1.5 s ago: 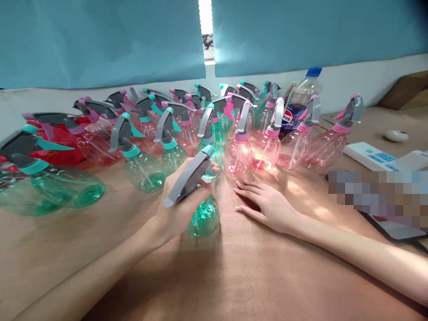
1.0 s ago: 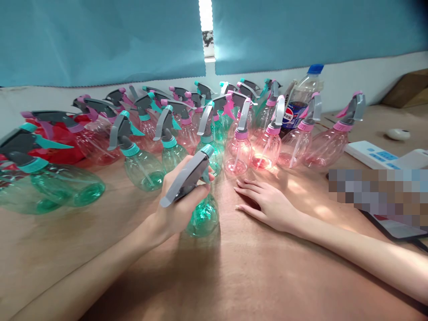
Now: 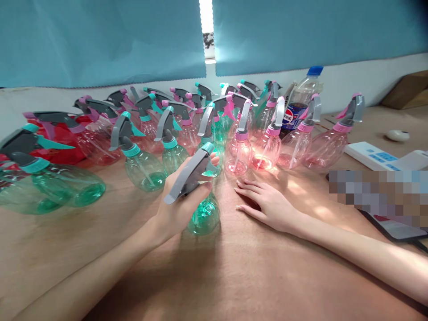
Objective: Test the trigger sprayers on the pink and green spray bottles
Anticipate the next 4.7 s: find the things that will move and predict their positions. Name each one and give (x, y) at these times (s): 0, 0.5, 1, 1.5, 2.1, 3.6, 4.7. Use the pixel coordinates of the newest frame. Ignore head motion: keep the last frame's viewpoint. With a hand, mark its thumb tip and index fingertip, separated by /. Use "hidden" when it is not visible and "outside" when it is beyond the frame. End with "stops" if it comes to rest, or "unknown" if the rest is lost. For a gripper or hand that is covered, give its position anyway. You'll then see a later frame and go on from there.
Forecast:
left hand: (213, 181)/(217, 159) (212, 181)/(213, 160) (212, 180)/(216, 162) (213, 179)/(216, 162) (210, 185)/(211, 177) (217, 187)/(221, 159) (216, 187)/(218, 158)

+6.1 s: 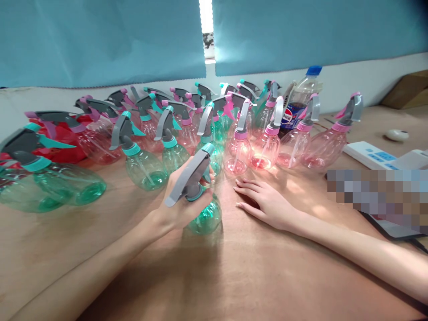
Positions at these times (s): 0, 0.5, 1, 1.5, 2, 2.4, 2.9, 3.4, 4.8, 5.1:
left hand: (212, 187)/(213, 178) (215, 186)/(216, 161) (215, 187)/(220, 157) (215, 187)/(220, 156) (215, 186)/(221, 159) (216, 185)/(220, 159) (213, 185)/(218, 164) (213, 185)/(215, 177) (218, 185)/(215, 156) (223, 187)/(217, 156)

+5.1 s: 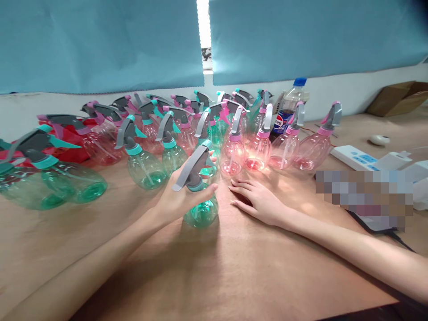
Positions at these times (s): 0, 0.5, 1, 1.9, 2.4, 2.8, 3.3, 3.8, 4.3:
green spray bottle with grey trigger head: (198, 192) (197, 192) (198, 196) (97, 191) (112, 176) (110, 173) (107, 170) stops
green spray bottle with grey trigger head: (141, 160) (141, 160) (141, 160) (141, 160) (143, 166) (143, 166) (144, 177) (167, 216) (219, 201)
left hand: (217, 183)/(212, 156) (214, 190)/(207, 155) (208, 220)/(198, 187) (104, 206)/(85, 183) (116, 191)/(101, 172) (117, 187)/(102, 170) (100, 205)/(91, 185) (173, 208)/(161, 170) (234, 182)/(228, 169)
right hand: (233, 202)/(228, 191) (233, 202)/(228, 190) (230, 197)/(227, 192) (135, 180)/(142, 159) (132, 178)/(141, 157) (132, 180)/(139, 160) (131, 194)/(144, 168) (159, 246)/(166, 207) (208, 228)/(218, 188)

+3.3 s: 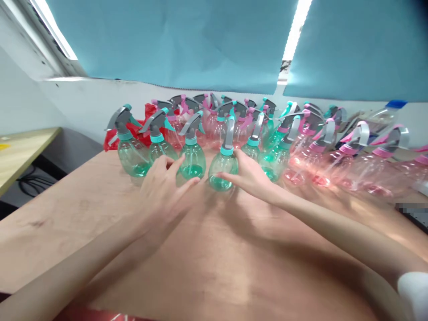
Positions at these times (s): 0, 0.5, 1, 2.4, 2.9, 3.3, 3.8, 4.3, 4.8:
green spray bottle with grey trigger head: (225, 161) (266, 199) (317, 198) (303, 182) (300, 183) (300, 183) (302, 182) stops
left hand: (195, 176)/(188, 158) (286, 192)/(268, 157) (347, 182)/(334, 169) (320, 171)/(321, 169) (319, 172)/(322, 165) (318, 172)/(325, 158) (322, 172)/(324, 160) (320, 173)/(317, 168) unknown
right hand: (216, 174)/(225, 154) (260, 224)/(261, 192) (308, 221)/(312, 186) (304, 220)/(290, 193) (304, 215)/(291, 193) (304, 214)/(290, 193) stops

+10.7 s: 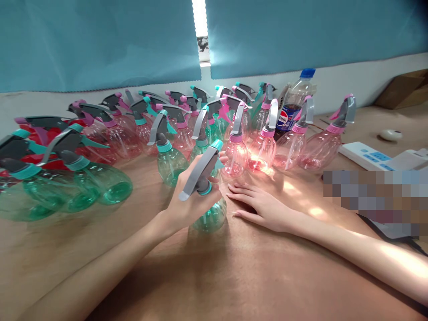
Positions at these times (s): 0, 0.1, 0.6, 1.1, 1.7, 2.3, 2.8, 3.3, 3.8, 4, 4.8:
left hand: (221, 184)/(228, 159) (220, 184)/(228, 159) (221, 185)/(227, 162) (215, 185)/(215, 176) (218, 186)/(220, 173) (220, 186)/(224, 165) (222, 184)/(228, 161) (222, 184)/(230, 158) (222, 184)/(231, 158) (222, 184)/(230, 161) (217, 184)/(218, 176)

